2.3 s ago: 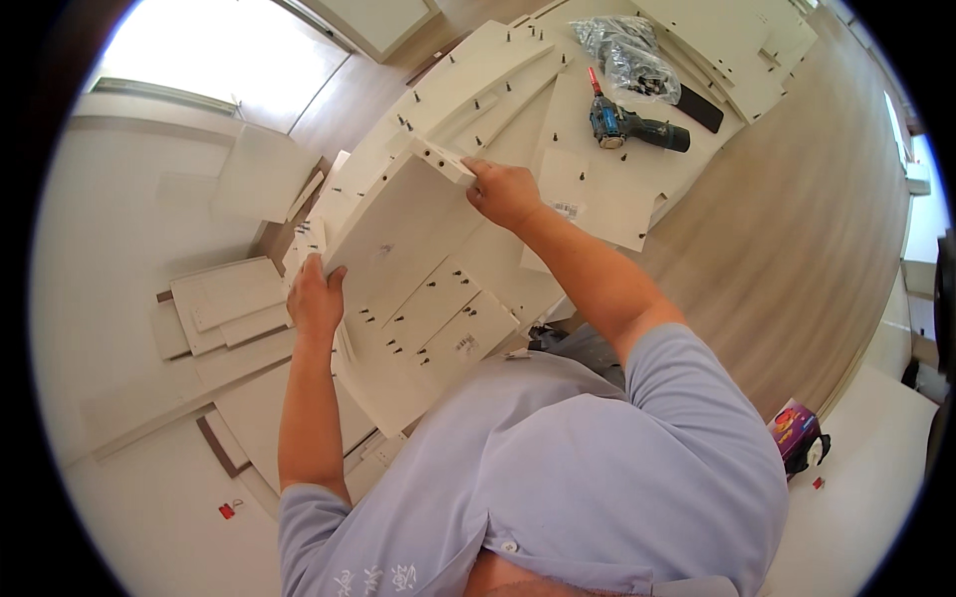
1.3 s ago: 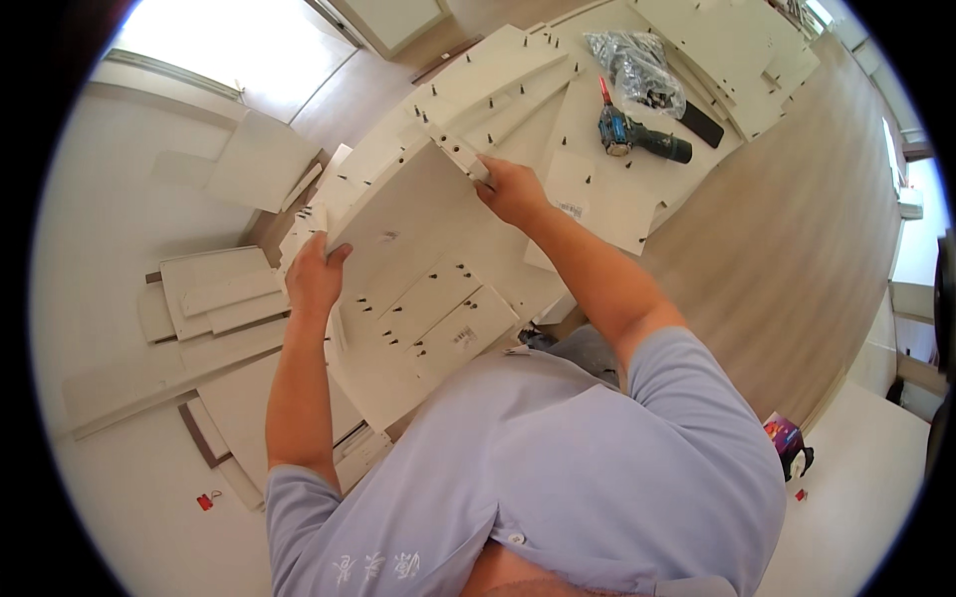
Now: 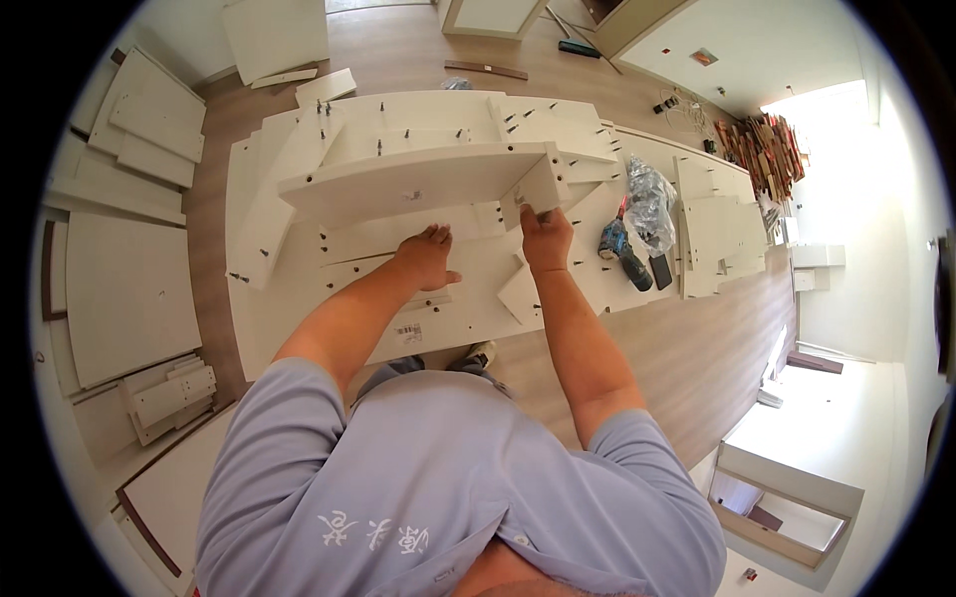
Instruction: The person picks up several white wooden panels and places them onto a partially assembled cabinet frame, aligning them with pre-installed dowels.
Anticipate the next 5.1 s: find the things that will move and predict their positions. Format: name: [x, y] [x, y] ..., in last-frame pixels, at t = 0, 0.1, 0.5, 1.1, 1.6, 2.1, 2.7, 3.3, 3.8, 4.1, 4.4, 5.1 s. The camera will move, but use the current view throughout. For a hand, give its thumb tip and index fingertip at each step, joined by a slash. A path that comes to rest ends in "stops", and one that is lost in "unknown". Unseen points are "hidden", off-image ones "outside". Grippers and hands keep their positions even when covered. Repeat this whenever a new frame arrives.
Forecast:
left hand: [454, 278]/[446, 233] [453, 281]/[447, 233] [449, 289]/[446, 235] [449, 288]/[446, 235] [447, 293]/[446, 238] [447, 270]/[452, 237] [405, 156]/[379, 139] [492, 146]/[469, 133] [509, 156]/[487, 144] [511, 151]/[485, 146] [505, 135]/[483, 143] [497, 285]/[482, 266]
right hand: [524, 206]/[531, 208] [522, 208]/[529, 209] [524, 206]/[530, 201] [521, 213]/[527, 210] [517, 220]/[521, 231] [579, 193]/[588, 167] [485, 148]/[493, 111] [585, 430]/[582, 427] [566, 445]/[561, 444] [571, 429]/[566, 428] [577, 404]/[571, 403] [578, 425]/[573, 423]

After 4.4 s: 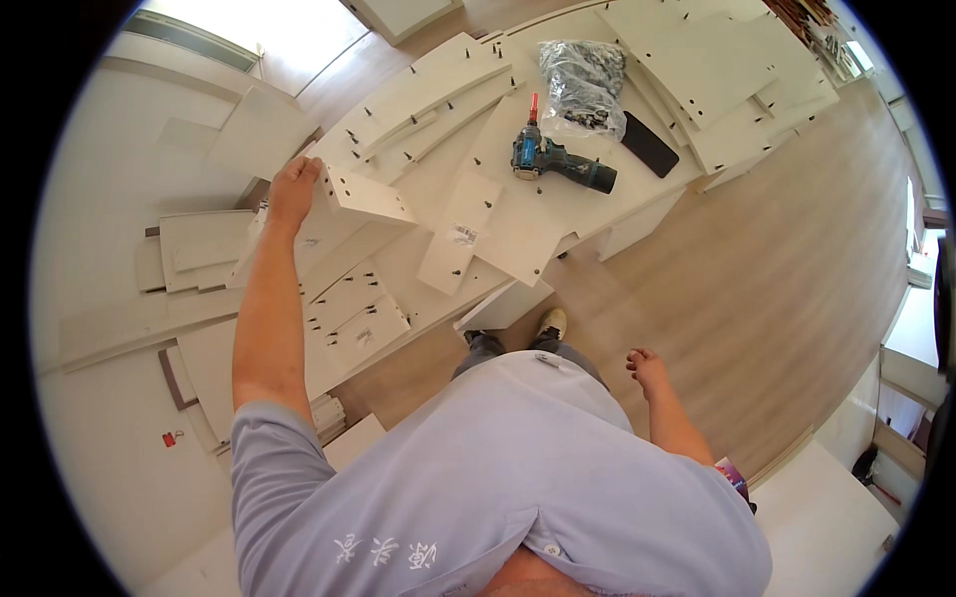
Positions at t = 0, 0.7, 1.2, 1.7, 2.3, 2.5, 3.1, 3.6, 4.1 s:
long white panel with dowels: [258, 292] [258, 292] [258, 292] [258, 292] [258, 292] [258, 292] [258, 292] [276, 268] [260, 279]
left hand: [315, 159]/[315, 172] [415, 266]/[396, 255] [416, 266]/[466, 274] [462, 285]/[441, 259] [449, 324]/[434, 292] [391, 337]/[374, 314] [272, 342]/[284, 337] [278, 324]/[288, 320] [237, 240]/[247, 236]
right hand: [632, 352]/[629, 351] [643, 378]/[640, 376] [646, 376]/[644, 375] [641, 365]/[639, 364] [640, 358]/[639, 356] [632, 347]/[631, 344] [555, 366]/[559, 361] [536, 399]/[544, 395] [499, 402]/[509, 399]

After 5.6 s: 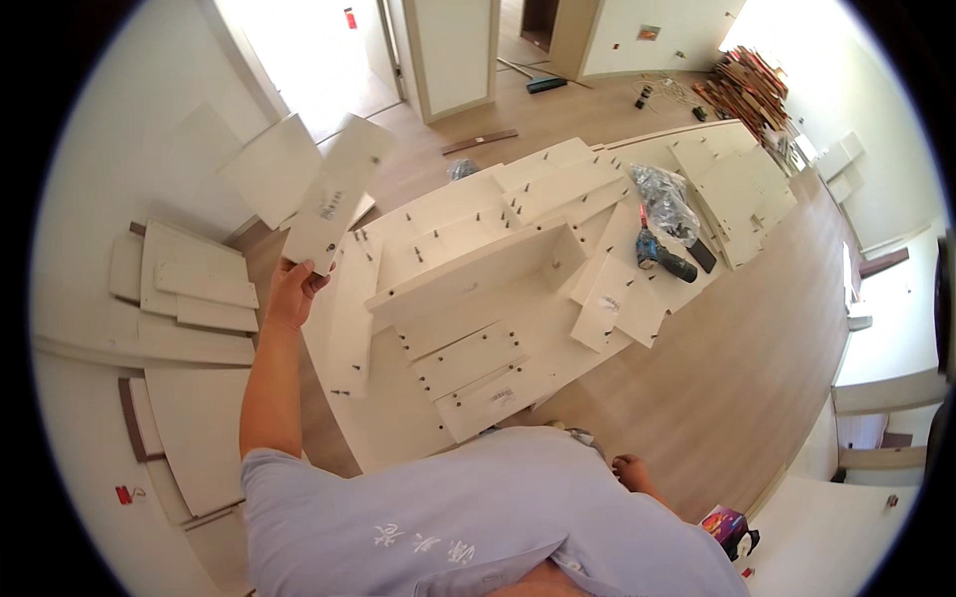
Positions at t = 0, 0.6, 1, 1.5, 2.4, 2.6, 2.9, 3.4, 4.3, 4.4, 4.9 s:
small white panel with dowels: [336, 194] [290, 379] [402, 439] [369, 393] [409, 322] [409, 319] [407, 320] [507, 360] [600, 297] stops
left hand: [309, 259]/[312, 241] [312, 427]/[324, 420] [429, 455]/[435, 456] [398, 415]/[377, 392] [425, 337]/[415, 334] [424, 335]/[414, 333] [422, 335]/[413, 330] [493, 380]/[480, 356] [576, 304]/[565, 282] [567, 320]/[556, 299] [515, 446]/[506, 424]
right hand: [613, 460]/[612, 460] [622, 411]/[619, 410] [639, 400]/[635, 400] [654, 416]/[650, 416] [646, 437]/[644, 439] [644, 434]/[642, 435] [642, 417]/[639, 413] [647, 434]/[643, 434] [677, 461]/[673, 462] [679, 446]/[674, 447] [662, 395]/[658, 395]

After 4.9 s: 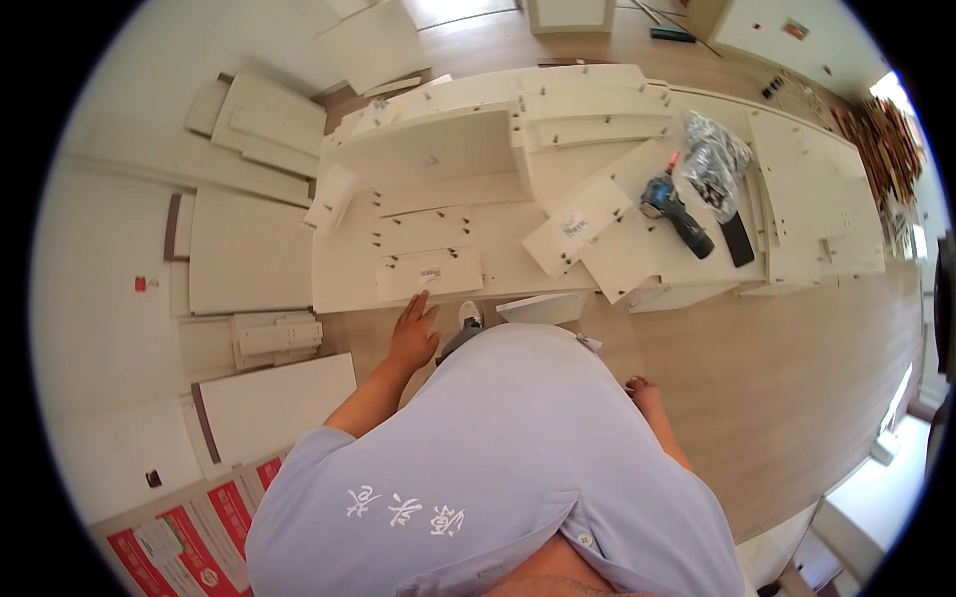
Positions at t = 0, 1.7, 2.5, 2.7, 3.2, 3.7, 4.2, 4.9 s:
small white panel with dowels: [430, 275] [316, 216] [403, 172] [403, 172] [353, 242] [330, 176] [362, 176] [365, 170]
left hand: [436, 334]/[436, 308] [317, 242]/[308, 179] [395, 174]/[385, 161] [404, 193]/[400, 181] [340, 251]/[347, 236] [334, 193]/[335, 193] [357, 190]/[344, 174] [363, 190]/[346, 170]
right hand: [631, 378]/[629, 376] [551, 361]/[555, 357] [592, 404]/[592, 404] [597, 392]/[596, 393] [589, 374]/[591, 374] [568, 345]/[573, 343] [558, 375]/[566, 374] [551, 385]/[559, 383]

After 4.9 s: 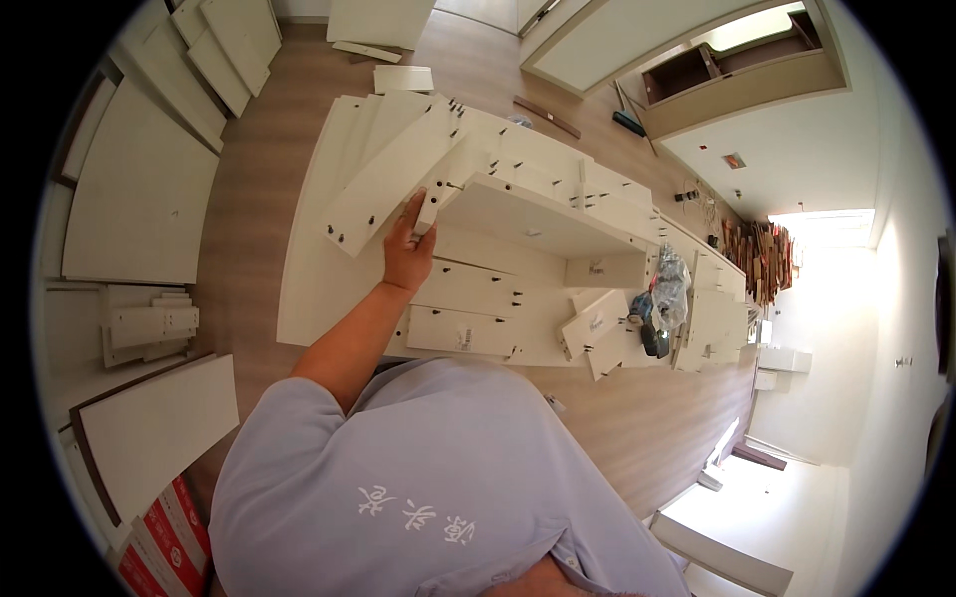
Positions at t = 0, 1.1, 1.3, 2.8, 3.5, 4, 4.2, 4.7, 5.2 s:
small white panel with dowels: [438, 196] [446, 209] [460, 209] [471, 204] [444, 229] [437, 221] [440, 200] [428, 201] [449, 220]
left hand: [432, 224]/[423, 188] [429, 250]/[416, 218] [430, 251]/[419, 208] [454, 232]/[453, 183] [441, 240]/[443, 202] [429, 241]/[431, 200] [426, 236]/[426, 197] [422, 245]/[415, 230] [362, 241]/[338, 176]
right hand: [534, 437]/[533, 434] [459, 232]/[471, 162] [479, 232]/[491, 155] [465, 236]/[487, 147] [394, 179]/[410, 134] [414, 163]/[428, 133] [528, 253]/[531, 234] [515, 475]/[514, 475] [517, 436]/[514, 436]

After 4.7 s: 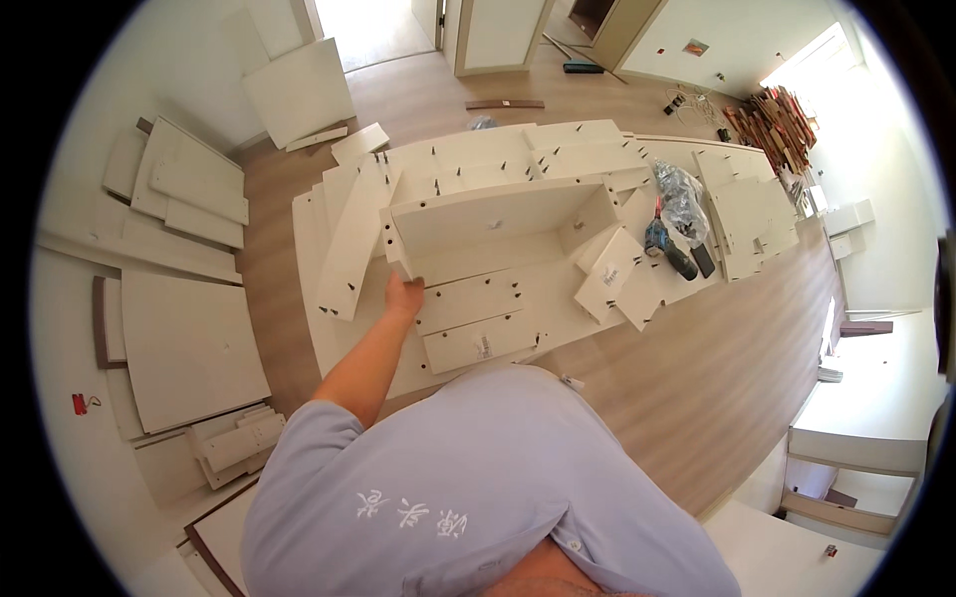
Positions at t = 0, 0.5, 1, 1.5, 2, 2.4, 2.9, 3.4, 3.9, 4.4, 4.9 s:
long white panel with dowels: [356, 236] [356, 236] [358, 218] [507, 166] [505, 140] [495, 152] [505, 177] [506, 188] [511, 187] [498, 193] [510, 196]
left hand: [420, 282]/[409, 272] [362, 303]/[319, 263] [338, 309]/[310, 272] [335, 227]/[359, 157] [402, 183]/[339, 125] [384, 186]/[352, 150] [379, 229]/[366, 186] [390, 179]/[374, 160] [416, 202]/[390, 172] [427, 129]/[392, 95] [431, 195]/[409, 162]
right hand: [605, 453]/[607, 453] [595, 415]/[593, 415] [597, 413]/[596, 412] [673, 182]/[655, 158] [607, 151]/[614, 134] [593, 164]/[599, 146] [607, 184]/[603, 158] [635, 195]/[606, 165] [563, 158]/[566, 140] [565, 171]/[568, 156] [569, 141]/[579, 100]

